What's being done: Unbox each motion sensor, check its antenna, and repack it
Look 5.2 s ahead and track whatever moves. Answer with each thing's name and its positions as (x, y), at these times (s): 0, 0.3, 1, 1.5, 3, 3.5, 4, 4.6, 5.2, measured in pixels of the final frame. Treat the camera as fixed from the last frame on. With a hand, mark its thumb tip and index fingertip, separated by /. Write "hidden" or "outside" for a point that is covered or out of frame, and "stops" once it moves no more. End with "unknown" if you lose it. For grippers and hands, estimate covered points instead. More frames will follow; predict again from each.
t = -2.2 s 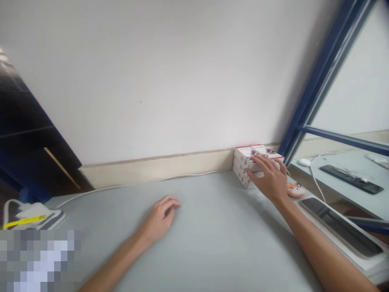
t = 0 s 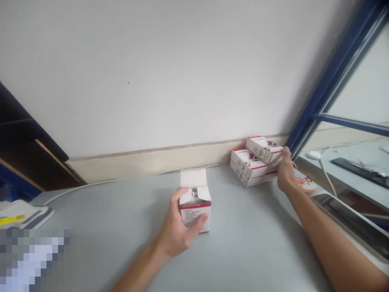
red and white cardboard box: (195, 208) (196, 207) (197, 209) (203, 210) (200, 199) (198, 197) (206, 201) (205, 203) (202, 197)
left hand: (203, 213)/(186, 192) (203, 215)/(187, 191) (204, 216)/(191, 192) (210, 222)/(200, 193) (204, 204)/(196, 197) (190, 203)/(194, 201) (192, 207)/(199, 210) (191, 209)/(200, 215) (192, 207)/(199, 207)
right hand: (286, 150)/(270, 151) (278, 151)/(263, 149) (274, 156)/(282, 150) (242, 175)/(234, 171) (245, 210)/(247, 206) (209, 209)/(210, 201) (213, 214)/(218, 212) (215, 212)/(220, 215) (216, 212)/(209, 199)

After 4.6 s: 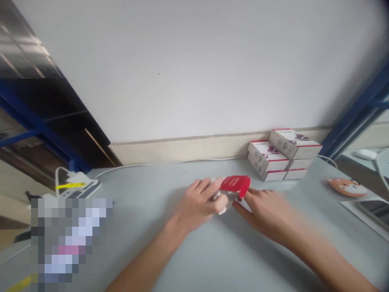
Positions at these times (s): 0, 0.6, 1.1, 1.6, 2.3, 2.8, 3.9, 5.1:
red and white cardboard box: (226, 191) (223, 184) (225, 187) (218, 186) (208, 181) (223, 174) (279, 152) (239, 182)
small white bracket joint: hidden hidden hidden hidden hidden hidden (242, 196) (259, 197)
left hand: (212, 195)/(221, 202) (213, 193)/(220, 194) (207, 195)/(223, 198) (205, 196)/(219, 196) (211, 177)/(187, 171) (203, 175)/(208, 176) (241, 197)/(241, 202) (214, 194)/(220, 185)
right hand: (235, 201)/(240, 205) (236, 202)/(230, 188) (238, 201)/(238, 206) (233, 208)/(231, 204) (222, 196)/(230, 178) (235, 169)/(242, 156) (300, 146)/(288, 152) (255, 171)/(249, 175)

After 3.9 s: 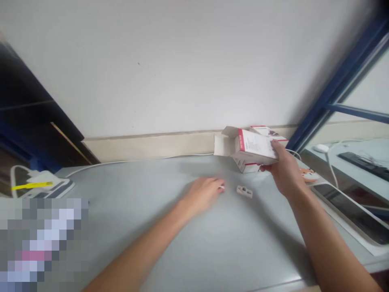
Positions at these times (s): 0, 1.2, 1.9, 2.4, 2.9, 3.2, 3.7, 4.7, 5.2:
red and white cardboard box: (255, 147) (220, 175) (217, 173) (211, 174) (202, 168) (184, 169) stops
white motion sensor with antenna: hidden hidden (191, 173) (178, 166) (161, 168) (172, 174) (206, 189) (210, 189) (177, 166)
clear plastic bag: hidden hidden (192, 173) (178, 166) (162, 167) (174, 173) (208, 193) (247, 155) (221, 177)
small white bracket joint: (222, 187) (240, 186) stops
left hand: (222, 188)/(222, 193) (197, 187)/(202, 178) (188, 172)/(187, 177) (174, 162)/(165, 163) (157, 156)/(163, 156) (168, 157)/(177, 161) (211, 192)/(202, 172) (215, 203)/(210, 183) (186, 168)/(181, 162)
right hand: (271, 141)/(262, 147) (234, 163)/(229, 168) (232, 163)/(229, 164) (226, 167)/(228, 170) (210, 187)/(202, 176) (195, 189)/(188, 177) (210, 179)/(206, 183) (251, 154)/(251, 151) (222, 193)/(209, 188)

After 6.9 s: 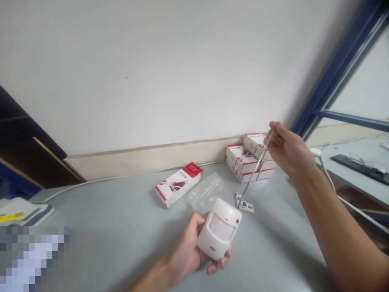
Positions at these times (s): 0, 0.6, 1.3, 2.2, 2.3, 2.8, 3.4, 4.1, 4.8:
white motion sensor with antenna: (219, 230) (214, 229) (212, 228) (193, 209) (194, 207) (193, 207) (190, 203) (224, 169) (226, 176)
left hand: (207, 216)/(227, 244) (203, 216)/(224, 238) (202, 217)/(220, 236) (184, 206)/(206, 203) (183, 204)/(206, 201) (183, 202)/(205, 198) (180, 199)/(200, 198) (187, 199)/(190, 187) (199, 220)/(202, 192)
right hand: (275, 121)/(274, 125) (262, 133)/(258, 139) (268, 133)/(272, 128) (209, 179)/(200, 187) (208, 179)/(198, 180) (210, 181)/(202, 170) (207, 182)/(198, 174) (227, 162)/(229, 153) (228, 168)/(232, 163)

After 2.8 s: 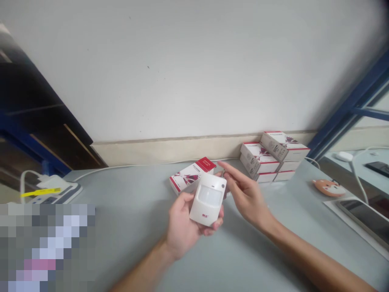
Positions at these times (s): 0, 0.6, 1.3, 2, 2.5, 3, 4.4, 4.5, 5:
white motion sensor with antenna: (208, 200) (205, 196) (243, 165) (242, 173) (229, 181) (224, 187) (213, 193) (217, 187) (242, 212)
clear plastic bag: (224, 186) (224, 186) (224, 186) (220, 193) (210, 190) (210, 191) (210, 201) (210, 201) (207, 191)
left hand: (198, 194)/(220, 192) (196, 190)/(215, 192) (203, 191)/(206, 180) (211, 213)/(216, 187) (213, 203)/(212, 178) (212, 202)/(210, 177) (221, 208)/(206, 177) (218, 207)/(207, 178) (210, 201)/(209, 178)
right hand: (227, 176)/(219, 164) (224, 176)/(213, 168) (247, 158)/(249, 149) (245, 165)/(249, 160) (234, 169)/(239, 167) (226, 180)/(239, 180) (224, 184)/(226, 178) (237, 172)/(237, 170) (229, 187)/(237, 193)

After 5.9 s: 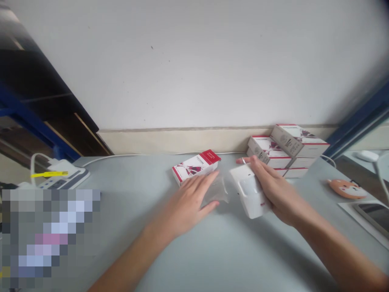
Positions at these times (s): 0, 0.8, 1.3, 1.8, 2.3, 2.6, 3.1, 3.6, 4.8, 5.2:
white motion sensor with antenna: (250, 191) (242, 176) (237, 175) (238, 177) (212, 193) (210, 191) (219, 195) (207, 190) (209, 193) (213, 189)
clear plastic bag: (217, 191) (214, 187) (216, 185) (218, 185) (213, 193) (211, 190) (220, 197) (210, 189) (209, 193) (214, 187)
left hand: (216, 203)/(221, 171) (218, 199)/(217, 167) (217, 198)/(217, 167) (221, 199)/(216, 169) (222, 200)/(212, 173) (214, 186)/(206, 169) (215, 183)/(218, 177) (204, 174)/(207, 167) (209, 184)/(212, 183) (212, 187)/(220, 180)
right hand: (248, 159)/(239, 164) (250, 158)/(256, 160) (244, 166)/(264, 174) (240, 178)/(267, 189) (214, 204)/(214, 186) (210, 205)/(216, 173) (235, 179)/(238, 157) (222, 189)/(216, 174) (217, 200)/(213, 178) (227, 190)/(217, 175)

